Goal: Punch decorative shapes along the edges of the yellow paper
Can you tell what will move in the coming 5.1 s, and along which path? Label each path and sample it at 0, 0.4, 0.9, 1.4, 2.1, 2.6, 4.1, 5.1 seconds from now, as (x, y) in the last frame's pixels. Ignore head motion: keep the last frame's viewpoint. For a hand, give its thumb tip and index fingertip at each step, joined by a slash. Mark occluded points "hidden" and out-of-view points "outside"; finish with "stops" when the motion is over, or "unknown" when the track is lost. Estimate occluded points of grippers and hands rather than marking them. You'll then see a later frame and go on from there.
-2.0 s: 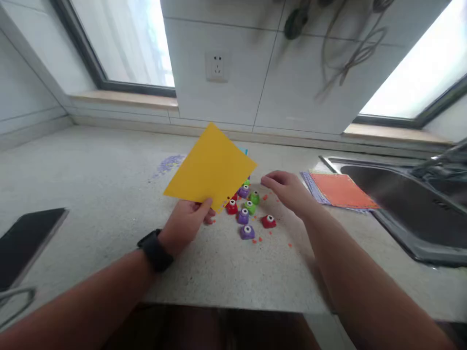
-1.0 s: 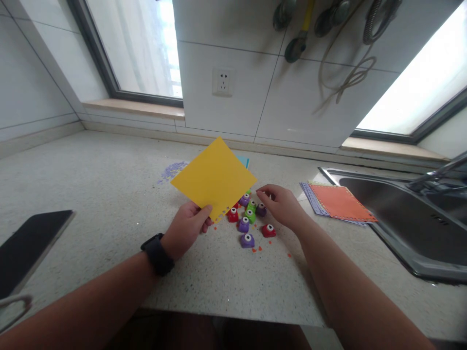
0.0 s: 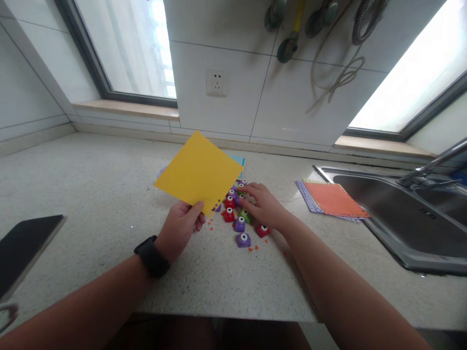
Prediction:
yellow paper sheet: (199, 172) (200, 172) (201, 172) (199, 175) (195, 183) (195, 185) (206, 176) (204, 174)
purple craft punch: (232, 195) (232, 195) (238, 206) (252, 180) (271, 180) (269, 181) (235, 202) (233, 203)
left hand: (204, 202)/(203, 212) (205, 202)/(204, 212) (205, 202)/(204, 214) (209, 204)/(206, 220) (209, 207)/(205, 226) (210, 207)/(205, 225) (213, 211)/(208, 226) (214, 212)/(208, 226)
right hand: (241, 200)/(235, 193) (238, 204)/(231, 196) (234, 214)/(232, 206) (257, 179)/(256, 175) (261, 192)/(271, 175) (262, 191)/(269, 176) (233, 199)/(233, 207) (231, 199)/(235, 209)

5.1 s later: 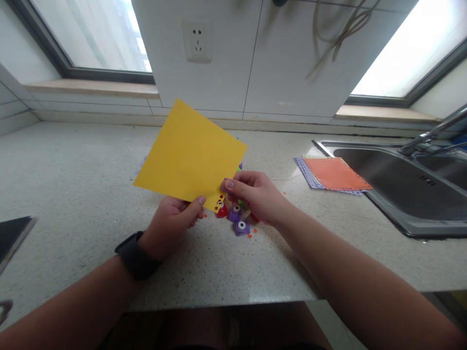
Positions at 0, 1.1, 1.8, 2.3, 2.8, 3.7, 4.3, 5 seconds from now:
yellow paper sheet: (190, 156) (186, 157) (189, 155) (210, 168) (219, 174) (182, 150) (179, 151) (186, 155)
purple craft punch: (226, 186) (227, 185) (250, 166) hidden hidden (242, 193) stops
red craft punch: (220, 196) (220, 196) (220, 196) (220, 196) (220, 196) (220, 196) (222, 197) (266, 148)
left hand: (205, 198)/(200, 214) (204, 199)/(200, 214) (203, 196)/(199, 214) (205, 201)/(199, 216) (201, 201)/(206, 209) (184, 184)/(183, 195) (184, 182)/(182, 193) (197, 188)/(192, 201)
right hand: (222, 181)/(229, 192) (222, 181)/(228, 192) (249, 159)/(247, 167) (258, 175)/(255, 178) (254, 189)/(250, 190) (260, 163)/(255, 160) (219, 204)/(220, 198) (273, 146)/(274, 133)

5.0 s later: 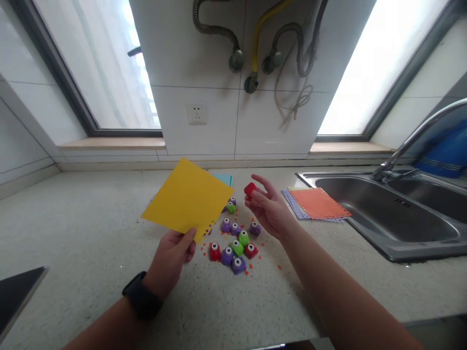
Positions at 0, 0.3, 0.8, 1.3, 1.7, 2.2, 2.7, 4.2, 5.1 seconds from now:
yellow paper sheet: (188, 199) (187, 203) (183, 207) (183, 210) (183, 212) (183, 213) (191, 206) stops
red craft punch: (250, 191) (258, 187) (254, 197) (254, 199) (252, 202) (249, 203) (234, 214) (225, 225) (225, 224)
left hand: (197, 227)/(193, 240) (200, 233)/(197, 242) (200, 234)/(197, 243) (201, 235)/(197, 247) (201, 235)/(197, 250) (202, 237)/(199, 247) (204, 238)/(198, 252) (207, 240)/(201, 249) (208, 241)/(203, 249)
right hand: (252, 192)/(254, 180) (258, 193)/(260, 181) (250, 206)/(254, 193) (251, 206)/(253, 195) (247, 211)/(250, 198) (241, 213)/(244, 198) (229, 217)/(225, 214) (221, 220)/(226, 230) (221, 220)/(227, 231)

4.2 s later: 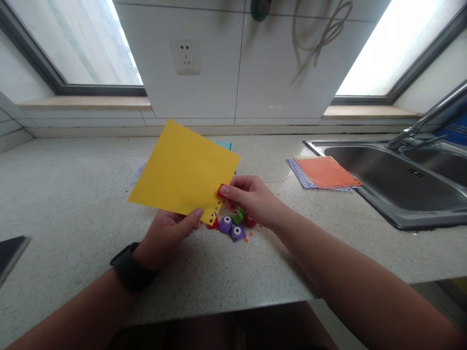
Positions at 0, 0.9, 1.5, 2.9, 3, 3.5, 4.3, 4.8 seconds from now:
yellow paper sheet: (185, 173) (184, 171) (183, 171) (189, 169) (191, 170) (205, 174) (217, 182) (216, 182)
red craft punch: (223, 192) (222, 190) (222, 190) (244, 173) (247, 172) hidden hidden hidden
left hand: (203, 210)/(197, 218) (204, 210)/(199, 218) (204, 211)/(199, 220) (193, 204)/(193, 214) (193, 205)/(194, 213) (198, 206)/(202, 213) (200, 208)/(208, 210) (197, 206)/(202, 219)
right hand: (218, 187)/(225, 199) (218, 187)/(226, 199) (217, 187)/(225, 199) (243, 165)/(243, 175) (248, 161)/(245, 172) (246, 168)/(247, 177) (243, 171)/(246, 188) (240, 171)/(241, 179)

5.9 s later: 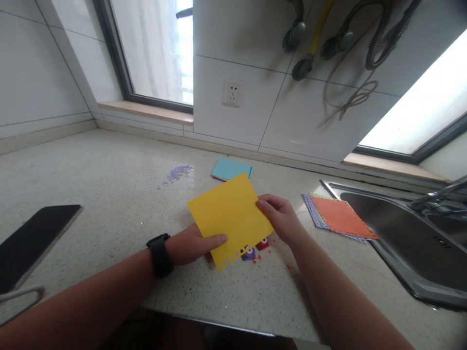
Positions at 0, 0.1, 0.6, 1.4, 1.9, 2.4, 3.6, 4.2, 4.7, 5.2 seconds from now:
yellow paper sheet: (231, 218) (231, 216) (221, 203) (207, 191) (205, 190) (204, 189) (192, 205) (192, 206) (192, 205) (196, 203)
green craft punch: hidden hidden hidden (250, 197) (250, 197) (254, 204) (288, 200) (285, 202) (275, 203) (268, 205)
left hand: (228, 237)/(234, 222) (228, 234)/(233, 218) (225, 226)/(218, 238) (222, 211)/(212, 226) (219, 209)/(211, 223) (217, 210)/(210, 222) (214, 227)/(203, 240) (214, 222)/(206, 240) (213, 228)/(205, 239) (214, 226)/(207, 237)
right hand: (257, 201)/(253, 205) (262, 197)/(255, 201) (261, 206)/(259, 213) (260, 204)/(260, 211) (259, 197)/(255, 189) (254, 205)/(252, 201) (275, 215)/(286, 196) (273, 218)/(283, 198) (267, 214)/(268, 195) (264, 213)/(262, 198)

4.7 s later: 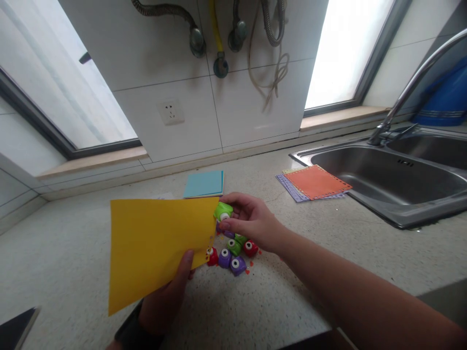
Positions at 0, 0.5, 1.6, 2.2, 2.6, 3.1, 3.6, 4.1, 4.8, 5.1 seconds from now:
yellow paper sheet: (159, 246) (162, 241) (174, 228) (174, 228) (174, 228) (173, 228) (173, 228) (173, 227) (175, 227) (182, 223)
green craft punch: (223, 212) (220, 216) (214, 231) (212, 234) (211, 234) (211, 235) (212, 236) (212, 233) hidden hidden
left hand: (191, 258)/(185, 275) (191, 256)/(187, 272) (197, 250)/(195, 249) (197, 251)/(197, 254) (196, 251)/(198, 257) (197, 252)/(197, 257) (198, 253)/(199, 253) (196, 251)/(198, 257) (196, 249)/(194, 259) (196, 249)/(194, 241)
right hand: (220, 228)/(220, 204) (218, 227)/(217, 209) (210, 231)/(212, 231) (208, 233)/(215, 236) (208, 234)/(215, 236) (207, 235)/(217, 237) (207, 237)/(217, 240) (208, 231)/(218, 232) (232, 198)/(235, 202) (234, 206)/(238, 213)

